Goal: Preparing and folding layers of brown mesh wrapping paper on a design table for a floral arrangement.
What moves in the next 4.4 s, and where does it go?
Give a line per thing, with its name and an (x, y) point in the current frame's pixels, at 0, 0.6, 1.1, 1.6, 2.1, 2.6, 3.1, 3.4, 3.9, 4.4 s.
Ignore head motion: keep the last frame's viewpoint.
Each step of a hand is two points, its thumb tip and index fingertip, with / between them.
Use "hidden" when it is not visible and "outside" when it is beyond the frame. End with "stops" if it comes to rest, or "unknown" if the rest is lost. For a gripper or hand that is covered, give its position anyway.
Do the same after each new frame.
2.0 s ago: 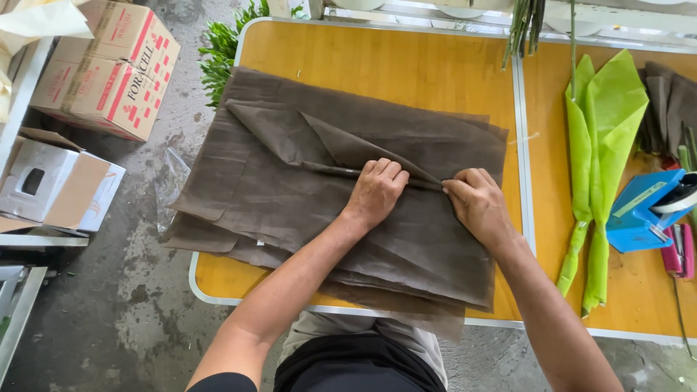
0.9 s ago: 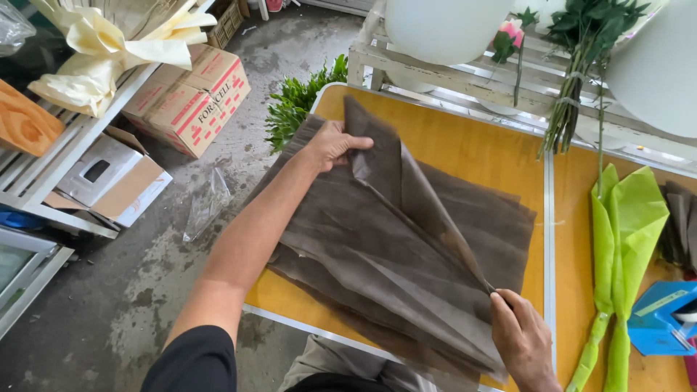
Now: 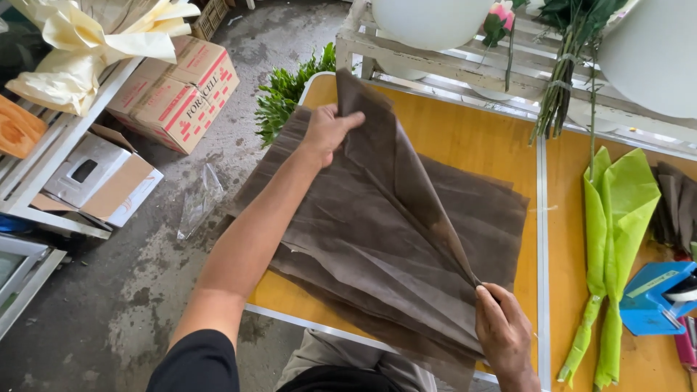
brown mesh paper cone: (412, 191) (425, 156) (410, 188) (404, 169) (416, 152) (411, 152) (455, 113) (510, 142) (569, 137) (553, 156)
left hand: (365, 116)/(362, 115) (419, 236)/(429, 236) (416, 247)/(423, 245) (418, 234)/(420, 213) (428, 241)/(432, 218) (426, 234)/(434, 227) (438, 192)/(442, 184) (459, 234)/(459, 235) (475, 247)/(479, 256) (464, 255)/(475, 257)
right hand: (481, 296)/(479, 288) (447, 261)/(446, 255) (432, 281)/(429, 278) (429, 280)/(428, 261) (426, 266)/(431, 250) (429, 268)/(428, 252) unknown

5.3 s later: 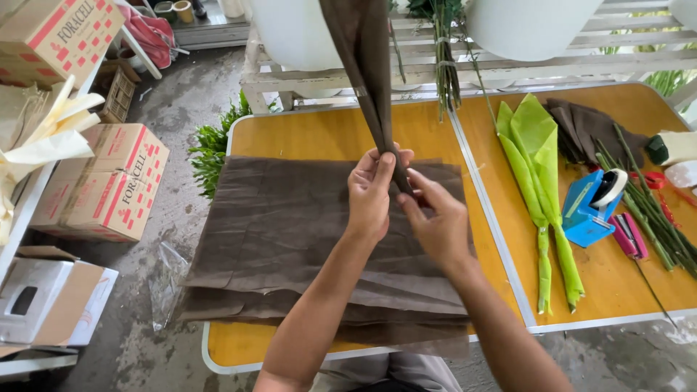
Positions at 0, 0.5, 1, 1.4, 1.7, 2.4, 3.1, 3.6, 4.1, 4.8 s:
brown mesh paper cone: (367, 65) (342, 87) (327, 123) (322, 144) (346, 186) (351, 192) (366, 205) (363, 225) (367, 216) (362, 208)
left hand: (392, 155)/(397, 148) (350, 131)/(353, 124) (275, 100)/(276, 104) (257, 90)/(256, 94) (334, 153)/(333, 137) (417, 224)/(420, 207) (358, 186)/(352, 193) (376, 220)/(376, 218) (373, 212)/(376, 211) (431, 250)/(433, 248)
right hand: (405, 193)/(410, 169) (414, 202)/(408, 190) (422, 220)/(413, 211) (423, 231)/(414, 225) (420, 232)/(411, 226) (451, 240)/(441, 232) (454, 243)/(443, 239) (451, 251)/(438, 249) (450, 251)/(439, 247) (446, 258)/(440, 254)

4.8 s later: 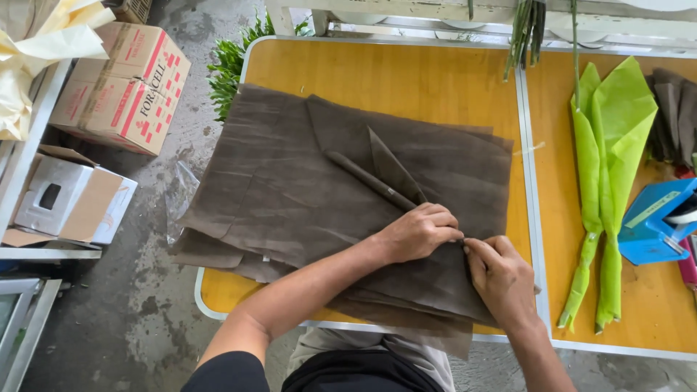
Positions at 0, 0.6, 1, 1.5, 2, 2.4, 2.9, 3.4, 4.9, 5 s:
brown mesh paper cone: (387, 174) (380, 170) (382, 167) (374, 161) (381, 165) (378, 164) (383, 170) (375, 160) (418, 188) (420, 193)
left hand: (456, 237)/(459, 235) (455, 236)/(452, 239) (453, 231)/(451, 239) (437, 219)/(431, 231) (448, 229)/(441, 238) (445, 221)/(440, 229) (444, 225)/(435, 234) (442, 222)/(439, 235) (472, 240)/(467, 245) (476, 239)/(483, 240)
right hand: (471, 250)/(466, 244) (409, 195)/(419, 190) (394, 166)/(398, 161) (376, 124)/(377, 125) (397, 183)/(406, 174) (379, 142)/(383, 139) (395, 160)/(406, 160) (376, 141)/(380, 141) (613, 256)/(605, 254) outside/(689, 277)

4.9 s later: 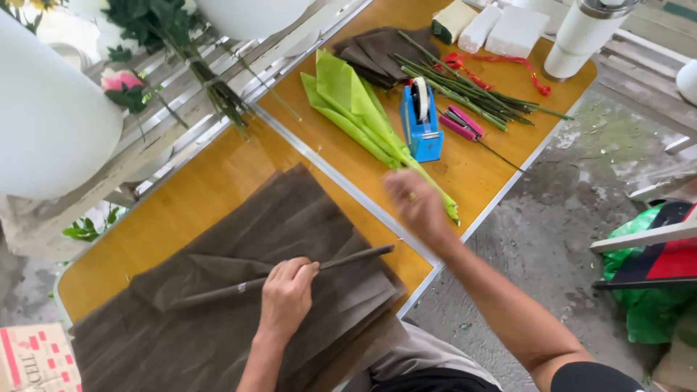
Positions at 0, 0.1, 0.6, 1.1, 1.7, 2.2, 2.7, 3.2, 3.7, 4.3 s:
brown mesh paper cone: (234, 279) (232, 285) (273, 175) (309, 143) (322, 134) (322, 141) (334, 171) (321, 168) (310, 179) (208, 252)
strip of clear tape: hidden hidden (422, 120) (430, 129) (436, 128) (434, 133) (440, 144) (434, 150) (435, 158) hidden
left hand: (311, 265)/(312, 272) (307, 265)/(313, 261) (378, 176)/(372, 181) (415, 143)/(420, 147) (434, 129)/(443, 131) (433, 130)/(435, 127) (447, 164)/(444, 164) (435, 160)/(432, 158) (434, 157)/(430, 158) (336, 225)/(335, 235)
right hand: (389, 187)/(385, 189) (441, 134)/(439, 152) (423, 126)/(423, 130) (435, 132)/(432, 128) (440, 137)/(451, 149) (435, 139)/(451, 144) (434, 147)/(439, 127) (434, 154)/(441, 134) (433, 163)/(434, 160) (361, 200)/(368, 198)

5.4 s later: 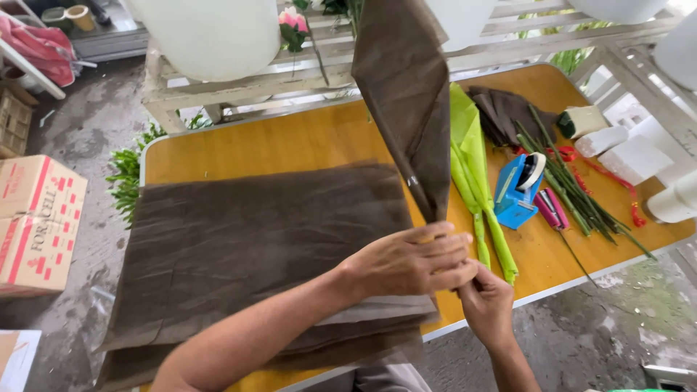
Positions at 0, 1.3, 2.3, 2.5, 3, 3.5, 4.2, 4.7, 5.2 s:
brown mesh paper cone: (416, 125) hidden hidden hidden (421, 153) stops
brown mesh paper sheet: (267, 256) (315, 235) (310, 233) (314, 238) (332, 239) (343, 234) (336, 236) (332, 238) (325, 241)
left hand: (457, 260)/(463, 267) (272, 322)/(277, 309) (98, 300)/(100, 300) (113, 323)/(137, 306) (166, 313)/(175, 272) (102, 196)/(149, 192) (158, 284)/(136, 249) (141, 299)/(157, 265) (125, 328)/(173, 295)
right hand: (460, 271)/(458, 274) (411, 312)/(409, 302) (387, 318)/(390, 312) (333, 332)/(330, 316) (203, 330)/(192, 315) (217, 333)/(215, 332) (220, 361)/(207, 326) (231, 375)/(221, 315) (285, 322)/(286, 322)

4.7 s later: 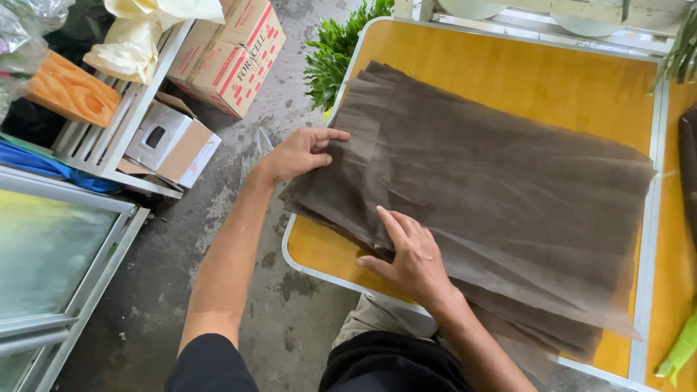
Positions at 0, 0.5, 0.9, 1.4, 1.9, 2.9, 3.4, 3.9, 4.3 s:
left hand: (321, 158)/(343, 137) (313, 174)/(359, 170) (322, 169)/(343, 154) (352, 142)/(343, 147) (364, 144)/(360, 141) (384, 136)/(387, 134) (371, 146)/(367, 127) (344, 111)/(328, 98) (345, 116)/(333, 93)
right hand: (365, 261)/(381, 210) (434, 250)/(431, 250) (420, 267)/(423, 239) (488, 272)/(492, 273) (467, 273)/(481, 284) (477, 210)/(488, 175) (426, 141)/(437, 127) (435, 143)/(442, 141) (441, 139)/(448, 138)

